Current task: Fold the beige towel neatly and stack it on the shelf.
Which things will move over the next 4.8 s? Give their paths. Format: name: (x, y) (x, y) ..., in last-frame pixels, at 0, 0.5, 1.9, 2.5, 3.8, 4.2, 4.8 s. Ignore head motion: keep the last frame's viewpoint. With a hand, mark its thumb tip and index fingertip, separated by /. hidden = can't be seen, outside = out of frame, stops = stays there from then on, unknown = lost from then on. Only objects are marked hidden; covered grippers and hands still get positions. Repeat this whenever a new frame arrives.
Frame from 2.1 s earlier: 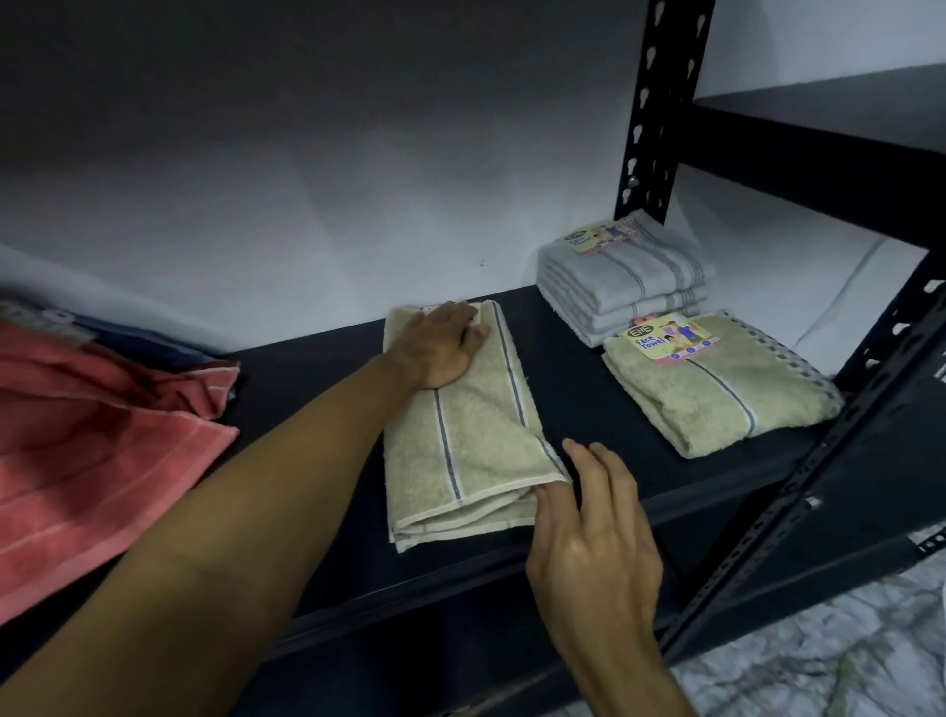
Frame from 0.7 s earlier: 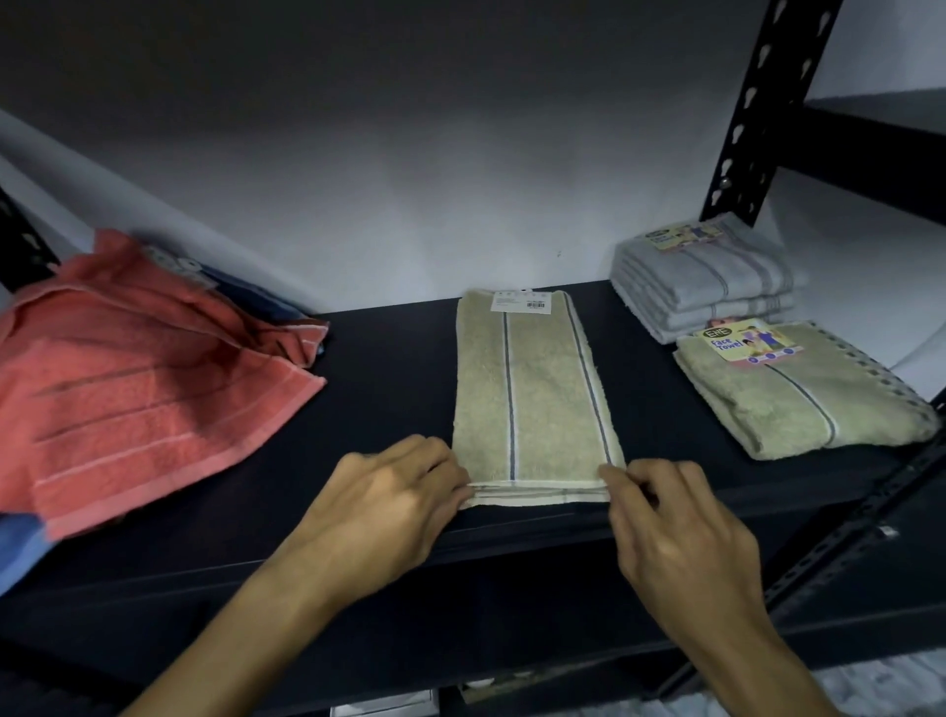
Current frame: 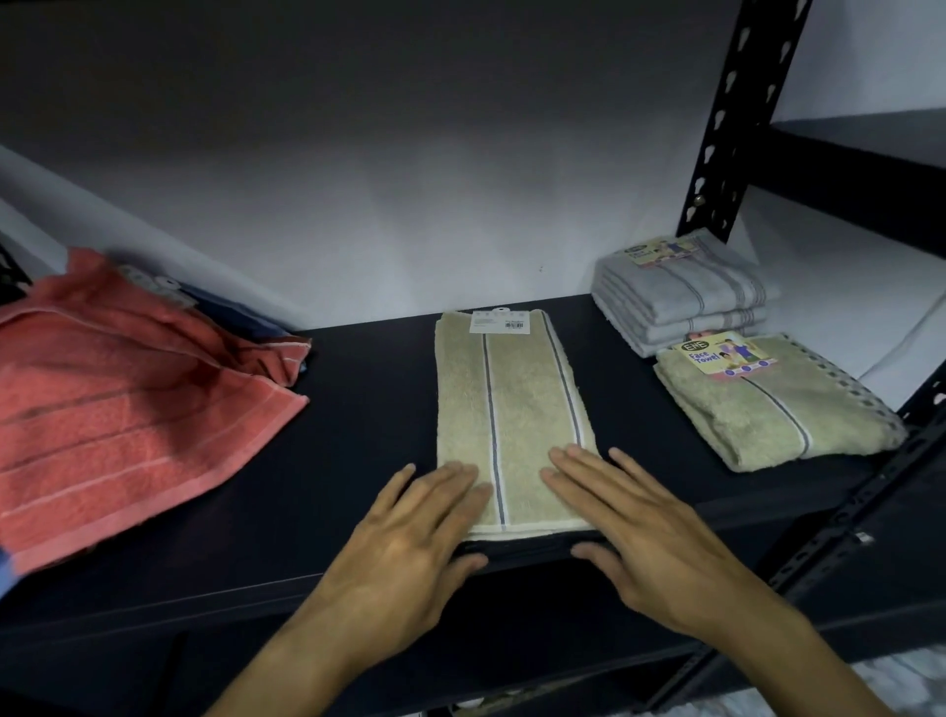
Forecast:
beige striped towel: (510, 418) (507, 416) (493, 300) (494, 420) (484, 407) (476, 417) (497, 413)
left hand: (480, 555)/(484, 487) (456, 422)/(453, 411) (433, 295)/(426, 282) (379, 479)/(439, 447) (431, 404)/(435, 382) (470, 482)/(436, 478) (405, 434)/(450, 390)
right hand: (570, 552)/(546, 467) (572, 424)/(565, 398) (543, 288)/(554, 269) (602, 460)/(570, 465) (453, 462)/(439, 429) (541, 462)/(512, 448) (425, 508)/(444, 473)

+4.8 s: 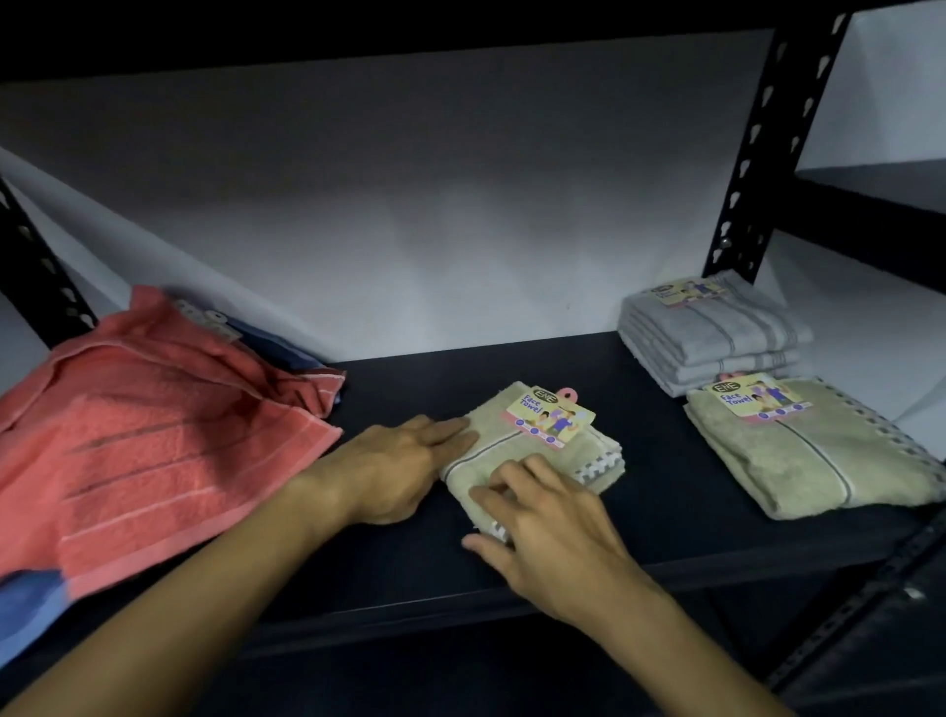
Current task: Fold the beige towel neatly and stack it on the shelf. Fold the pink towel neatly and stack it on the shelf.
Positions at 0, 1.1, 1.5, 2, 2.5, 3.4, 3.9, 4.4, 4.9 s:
beige striped towel: (529, 451) (536, 474) (537, 471) (642, 430) (846, 405) (835, 414) (819, 430) (803, 426) (739, 407)
left hand: (438, 469)/(482, 427) (488, 448)/(459, 473) (491, 441)/(467, 444) (564, 392)/(519, 363) (765, 371)/(709, 351) (788, 384)/(747, 336) (776, 441)/(770, 391) (726, 428)/(717, 391) (383, 436)/(373, 417)
right hand: (460, 546)/(478, 511) (560, 441)/(607, 453) (564, 453)/(580, 457) (681, 382)/(678, 372) (883, 365)/(877, 351) (858, 385)/(868, 334) (803, 419)/(806, 381) (778, 389)/(770, 376) (447, 432)/(436, 407)

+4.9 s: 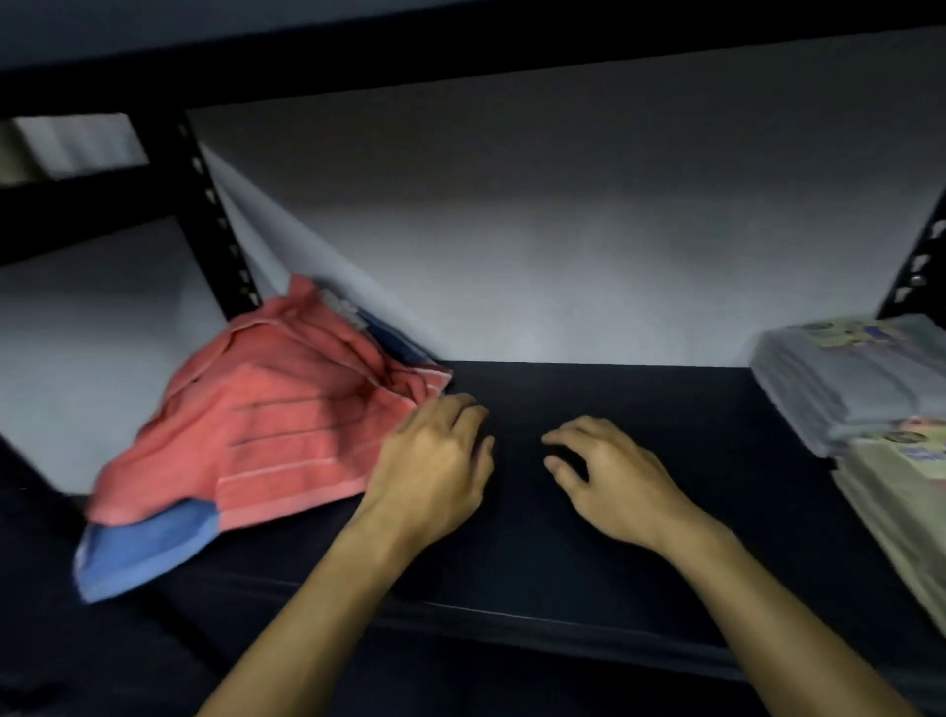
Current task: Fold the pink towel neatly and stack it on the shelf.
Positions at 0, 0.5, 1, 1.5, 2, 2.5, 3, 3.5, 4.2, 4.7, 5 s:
pink towel: (266, 421) (266, 421) (279, 383) (350, 357) (442, 440) (528, 498) (654, 392) (636, 356) (654, 428) (619, 482) (611, 484)
left hand: (485, 443)/(477, 422) (256, 397)/(209, 358) (300, 440)/(265, 366) (271, 256)/(268, 261) (430, 288)/(424, 303) (515, 356)/(548, 369) (589, 301)/(557, 242) (591, 231)/(603, 225) (606, 309)/(618, 323) (568, 407)/(566, 411) (570, 400)/(556, 412)
right hand: (547, 450)/(539, 422) (296, 416)/(307, 382) (309, 306)/(312, 314) (377, 303)/(377, 316) (490, 367)/(491, 320) (579, 399)/(593, 400) (624, 214)/(598, 190) (689, 114)/(753, 67) (712, 254)/(708, 272) (668, 449)/(667, 422) (679, 435)/(693, 404)

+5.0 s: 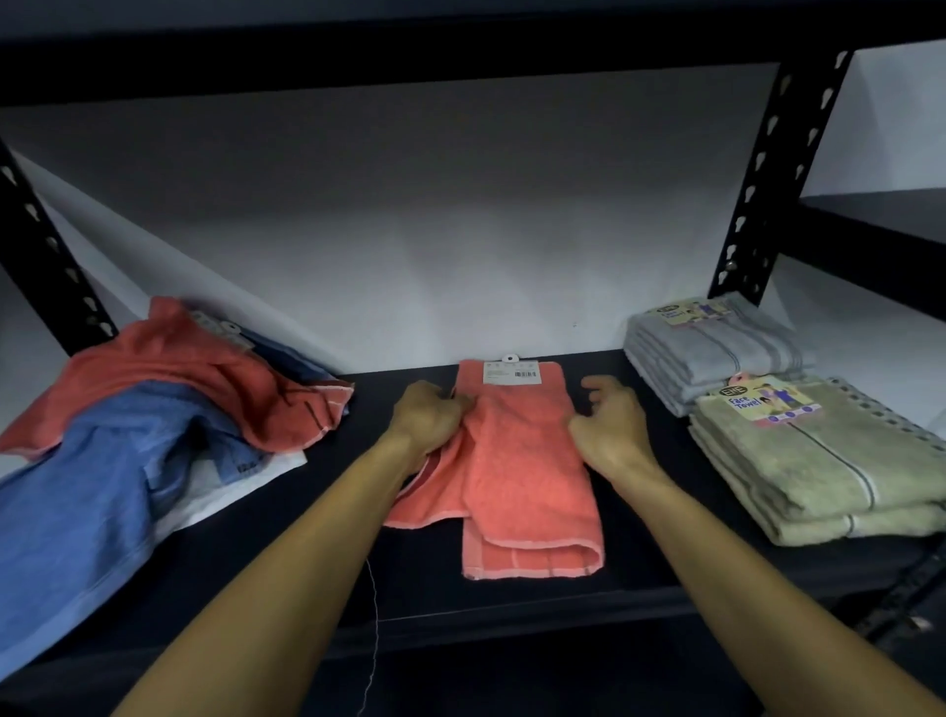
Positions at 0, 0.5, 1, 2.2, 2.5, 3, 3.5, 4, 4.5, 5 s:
pink towel: (517, 470) (495, 465) (529, 468) (548, 455) (545, 446) (551, 456) (554, 479) (556, 455) (564, 467) (561, 473)
left hand: (472, 397)/(461, 411) (489, 572)/(490, 550) (496, 572)/(484, 563) (469, 531)/(470, 513) (479, 532)/(490, 475) (478, 497)/(475, 476) (499, 504)/(498, 450) (490, 493)/(489, 448) (490, 497)/(486, 446) (493, 503)/(481, 446)
right hand: (569, 415)/(579, 386) (504, 461)/(497, 452) (677, 455)/(663, 381) (505, 533)/(488, 494) (529, 480)/(521, 486) (527, 512)/(519, 516) (599, 409)/(576, 400) (543, 526)/(531, 503) (540, 569)/(522, 570) (543, 597)/(511, 581)

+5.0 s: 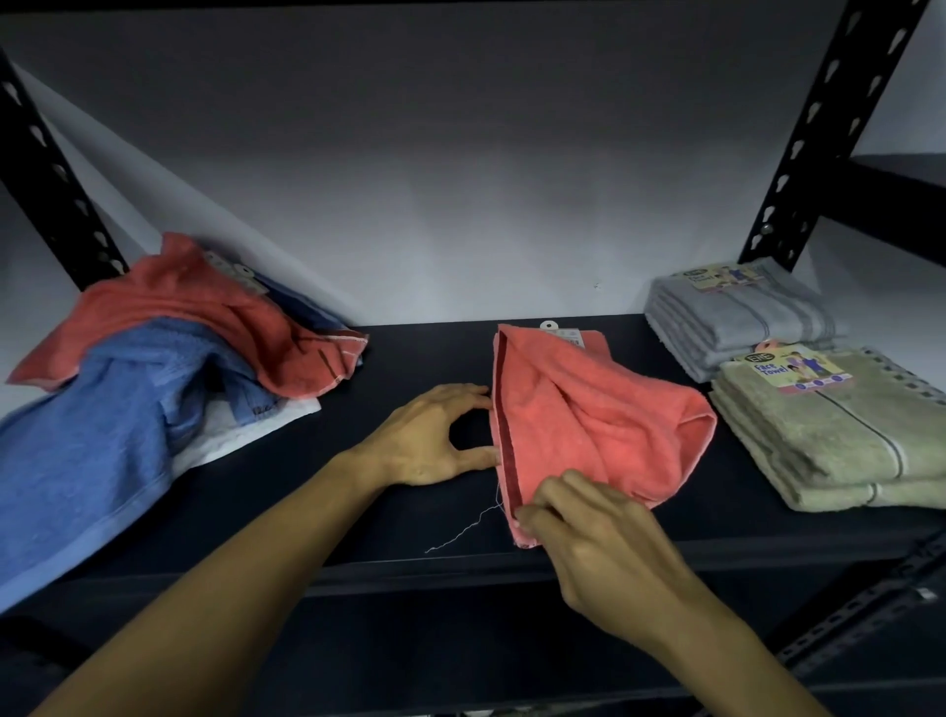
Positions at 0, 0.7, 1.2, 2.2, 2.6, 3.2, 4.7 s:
left hand: (508, 456)/(497, 401) (497, 385)/(496, 354) (511, 400)/(502, 361) (501, 333)/(486, 347) (508, 337)/(495, 353) (592, 540)/(576, 517) (541, 528)/(536, 515)
right hand: (555, 547)/(525, 530) (524, 488)/(515, 492) (513, 489)/(499, 433) (506, 472)/(489, 420) (678, 429)/(671, 400) (710, 408)/(698, 410) (741, 425)/(736, 400)

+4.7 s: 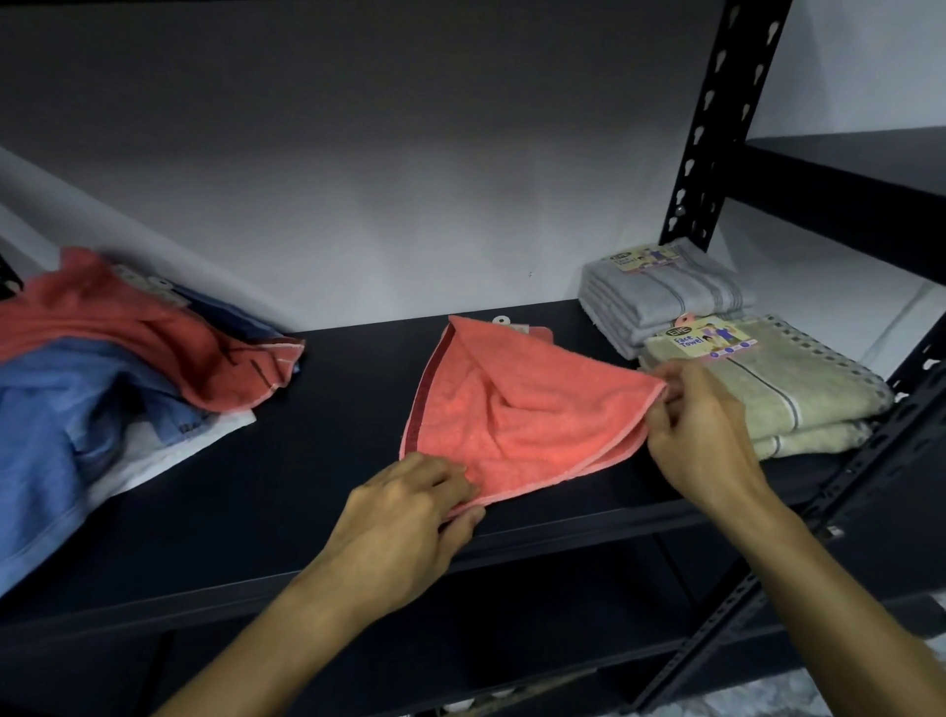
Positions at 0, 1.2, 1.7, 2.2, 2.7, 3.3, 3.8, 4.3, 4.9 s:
pink towel: (517, 414) (467, 396) (470, 419) (482, 426) (481, 435) (477, 433) (471, 426) (475, 435) (482, 444)
left hand: (478, 513)/(477, 502) (415, 544)/(426, 514) (381, 560)/(390, 506) (456, 398)/(454, 383) (502, 376)/(510, 360) (470, 397)/(476, 359) (439, 555)/(444, 476) (442, 476)/(432, 457) (438, 462)/(427, 479)
right hand: (660, 395)/(655, 373) (423, 402)/(412, 397) (397, 501)/(388, 496) (525, 523)/(543, 479) (547, 512)/(551, 511) (521, 564)/(542, 458) (511, 531)/(503, 466) (520, 488)/(506, 436) (434, 405)/(442, 415)

